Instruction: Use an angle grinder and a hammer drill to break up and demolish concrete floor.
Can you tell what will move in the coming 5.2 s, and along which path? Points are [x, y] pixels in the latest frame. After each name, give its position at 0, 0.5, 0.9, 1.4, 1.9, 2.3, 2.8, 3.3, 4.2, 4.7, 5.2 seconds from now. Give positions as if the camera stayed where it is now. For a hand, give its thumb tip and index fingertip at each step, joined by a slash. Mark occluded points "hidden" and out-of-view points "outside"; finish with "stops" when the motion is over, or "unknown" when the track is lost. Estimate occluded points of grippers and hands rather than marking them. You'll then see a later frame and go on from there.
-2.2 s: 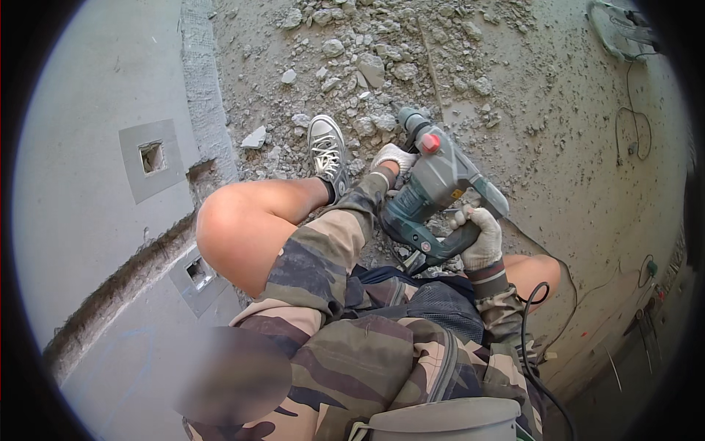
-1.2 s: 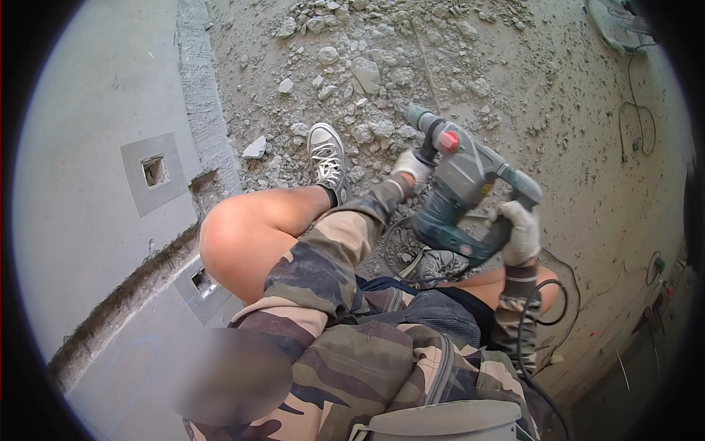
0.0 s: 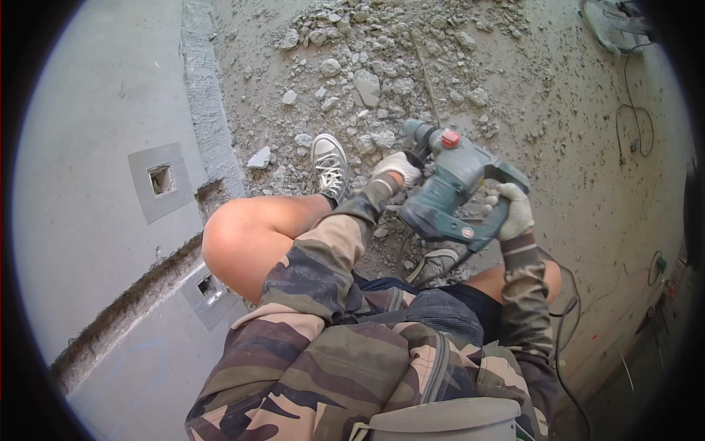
teal and gray hammer drill: [454, 183] [442, 184] [443, 187] [417, 201] [409, 213] [409, 210] [405, 201] [435, 187] [436, 189] [441, 195] [470, 205]
left hand: [425, 171]/[413, 168] [406, 172]/[397, 164] [434, 184]/[441, 177] [420, 182]/[430, 180] [414, 181]/[425, 180] [409, 183]/[421, 184] [406, 180]/[419, 182] [423, 172]/[436, 175] [431, 172]/[443, 181] [411, 175]/[401, 166] [428, 198]/[417, 189]
right hand: [508, 189]/[504, 188] [486, 200]/[485, 201] [470, 205]/[469, 190] [414, 250]/[428, 236] [400, 270]/[408, 254] [398, 266]/[406, 251] [395, 255]/[409, 236] [448, 218]/[449, 206] [452, 218]/[455, 203] [484, 211]/[482, 211] [519, 210]/[517, 209]

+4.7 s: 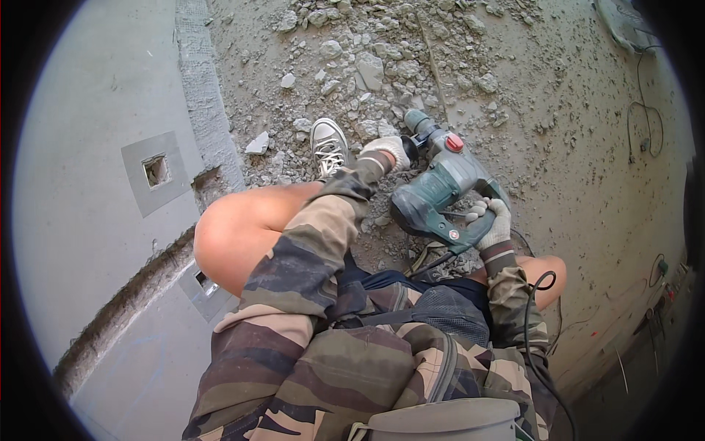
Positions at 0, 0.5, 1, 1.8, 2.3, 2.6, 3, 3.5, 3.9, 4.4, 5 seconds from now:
teal and gray hammer drill: [446, 184] [476, 196] [449, 203] [432, 194] [443, 185] [449, 176] [436, 176] [445, 183] [422, 162] [411, 152] [407, 147]
left hand: [415, 163]/[405, 152] [432, 187]/[421, 177] [410, 185]/[402, 173] [396, 176]/[388, 165] [407, 171]/[398, 159] [412, 164]/[403, 153] [396, 157]/[389, 146] [405, 161]/[398, 147] [390, 139]/[384, 127] [377, 122]/[375, 112] [374, 120]/[374, 111]
right hand: [490, 203]/[488, 202] [527, 205]/[525, 204] [497, 224]/[494, 224] [476, 219]/[474, 219] [493, 205]/[489, 205] [502, 191]/[498, 193] [478, 200]/[476, 202] [487, 210]/[483, 210] [466, 187]/[462, 188] [450, 178]/[447, 182] [449, 175]/[445, 180]

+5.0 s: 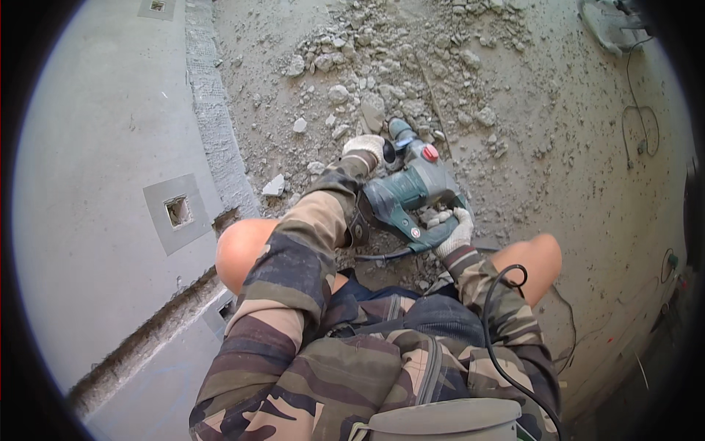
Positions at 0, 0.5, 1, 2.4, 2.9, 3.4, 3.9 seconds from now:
teal and gray hammer drill: [415, 185] [412, 181] [410, 173] [419, 171] [418, 165] [416, 160] [432, 145]
left hand: [383, 161]/[382, 152] [385, 145]/[380, 144] [382, 134]/[377, 133] [394, 133]/[388, 131] [395, 126]/[386, 124] [394, 123]/[388, 122] [397, 138]/[386, 127]
right hand: [455, 208]/[452, 213] [447, 206]/[442, 211] [445, 198]/[440, 204] [451, 199]/[448, 204] [449, 192]/[445, 197] [448, 187]/[445, 192] [480, 163]/[476, 163]

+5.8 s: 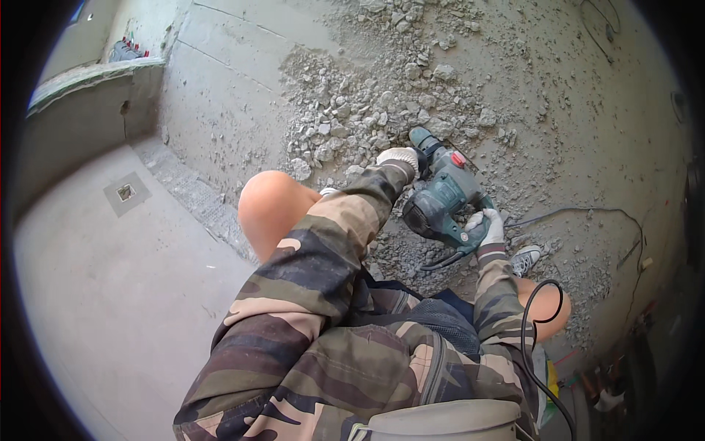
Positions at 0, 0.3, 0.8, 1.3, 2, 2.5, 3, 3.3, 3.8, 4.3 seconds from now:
teal and gray hammer drill: [447, 191] [439, 187] [446, 210] [429, 196] [469, 227] [435, 190] [415, 165] [398, 145] [487, 224] [429, 203]
left hand: [419, 169]/[415, 166] [410, 163]/[407, 158] [419, 178]/[418, 175] [407, 165]/[407, 159] [446, 195]/[443, 192] [406, 165]/[407, 159] [390, 138]/[386, 135] [369, 126]/[364, 123] [448, 208]/[452, 197] [401, 179]/[399, 174]
right hand: [485, 209]/[484, 213] [476, 208]/[475, 212] [482, 233]/[477, 236] [467, 217]/[463, 222] [505, 255]/[499, 256] [474, 213]/[471, 216] [462, 183]/[459, 187] [447, 156]/[444, 161] [531, 229]/[528, 232] [472, 214]/[469, 219]

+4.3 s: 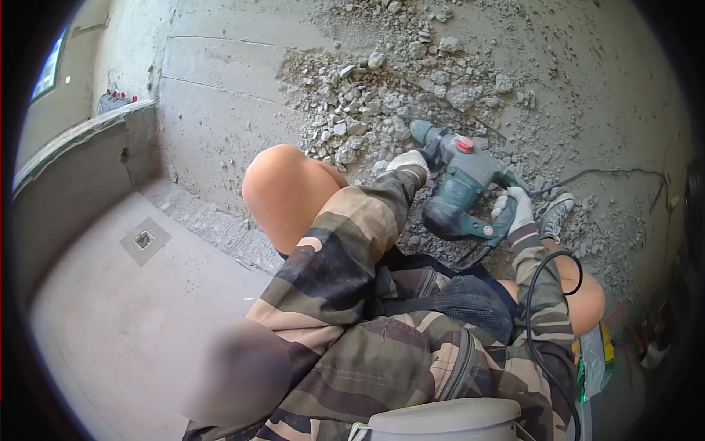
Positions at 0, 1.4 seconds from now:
teal and gray hammer drill: [464, 184] [488, 197]
left hand: [430, 165]/[426, 161] [452, 196]/[452, 186]
right hand: [511, 187]/[508, 192] [533, 190]/[531, 195]

